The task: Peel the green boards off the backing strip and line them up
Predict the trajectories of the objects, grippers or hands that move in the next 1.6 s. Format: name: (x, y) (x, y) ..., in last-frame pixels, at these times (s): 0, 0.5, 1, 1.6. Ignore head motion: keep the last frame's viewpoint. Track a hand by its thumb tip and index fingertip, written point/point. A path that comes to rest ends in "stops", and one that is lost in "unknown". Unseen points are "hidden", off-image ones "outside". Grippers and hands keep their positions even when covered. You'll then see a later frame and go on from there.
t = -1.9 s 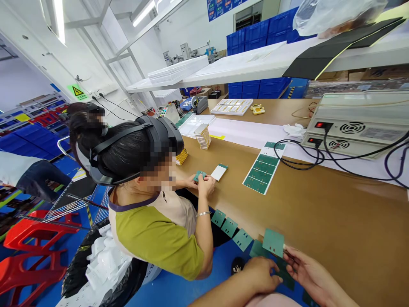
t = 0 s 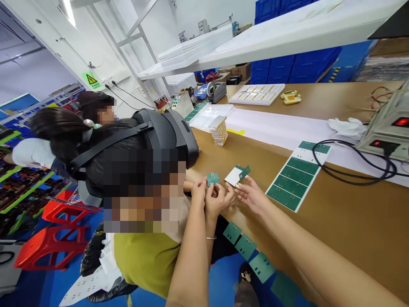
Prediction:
green insulating board with slots: (244, 172) (228, 166) stops
left hand: (206, 178)/(208, 179) (211, 177)/(212, 180) (222, 186)/(222, 183) (221, 192)/(224, 188)
right hand: (238, 184)/(244, 176) (221, 177)/(226, 170) (219, 180)/(225, 171) (218, 179)/(227, 170)

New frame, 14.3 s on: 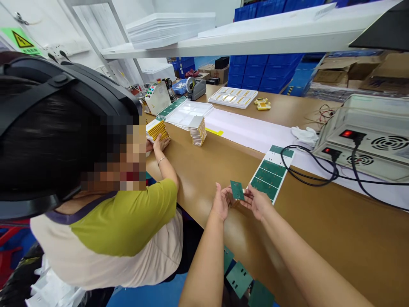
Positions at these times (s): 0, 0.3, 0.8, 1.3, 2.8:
left hand: (216, 183)/(233, 193) (217, 183)/(233, 193) (218, 183)/(236, 191) (236, 189)/(233, 195) (236, 187)/(231, 180)

